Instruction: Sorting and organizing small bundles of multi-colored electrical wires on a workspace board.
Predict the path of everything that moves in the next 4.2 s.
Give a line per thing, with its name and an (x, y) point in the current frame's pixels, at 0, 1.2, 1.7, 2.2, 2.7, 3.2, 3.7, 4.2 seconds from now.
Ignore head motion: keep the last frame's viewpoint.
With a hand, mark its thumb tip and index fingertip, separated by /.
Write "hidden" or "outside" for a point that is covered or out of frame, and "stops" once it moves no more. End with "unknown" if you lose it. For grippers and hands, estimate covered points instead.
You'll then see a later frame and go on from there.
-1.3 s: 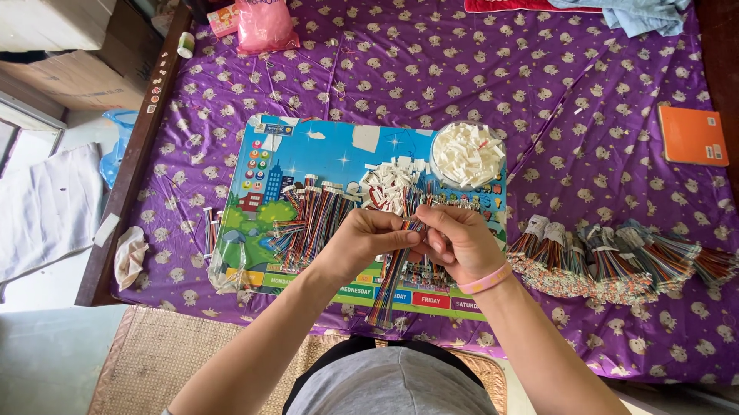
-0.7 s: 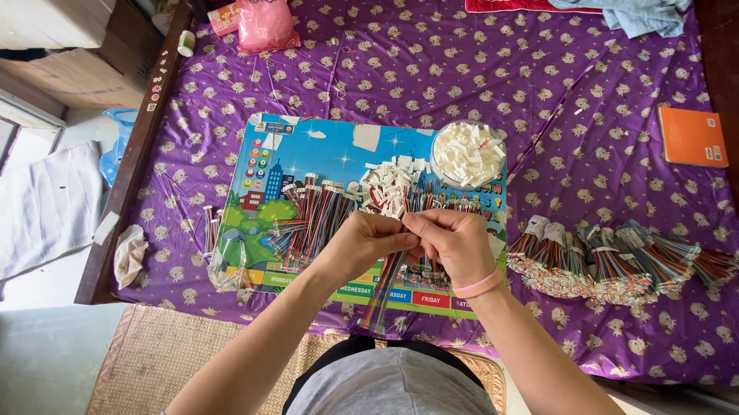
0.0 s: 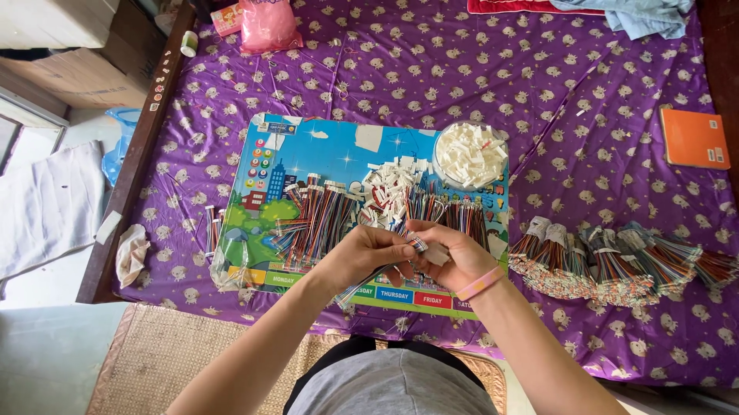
bundle of multi-colored wires: (378, 269) (357, 261) (358, 262) (357, 262) (360, 264) (363, 272) (364, 267) (359, 275)
left hand: (414, 251)/(416, 260) (400, 253)/(404, 259) (402, 254)/(404, 260) (402, 255)/(405, 261) (404, 251)/(407, 260) (409, 254)/(409, 265) (398, 257)/(404, 269) (396, 248)/(400, 265)
right hand: (416, 234)/(408, 226) (424, 239)/(414, 232) (423, 244)/(414, 238) (424, 243)/(416, 237) (422, 240)/(416, 236) (413, 246)/(410, 244) (409, 246)/(406, 248) (405, 241)/(400, 238)

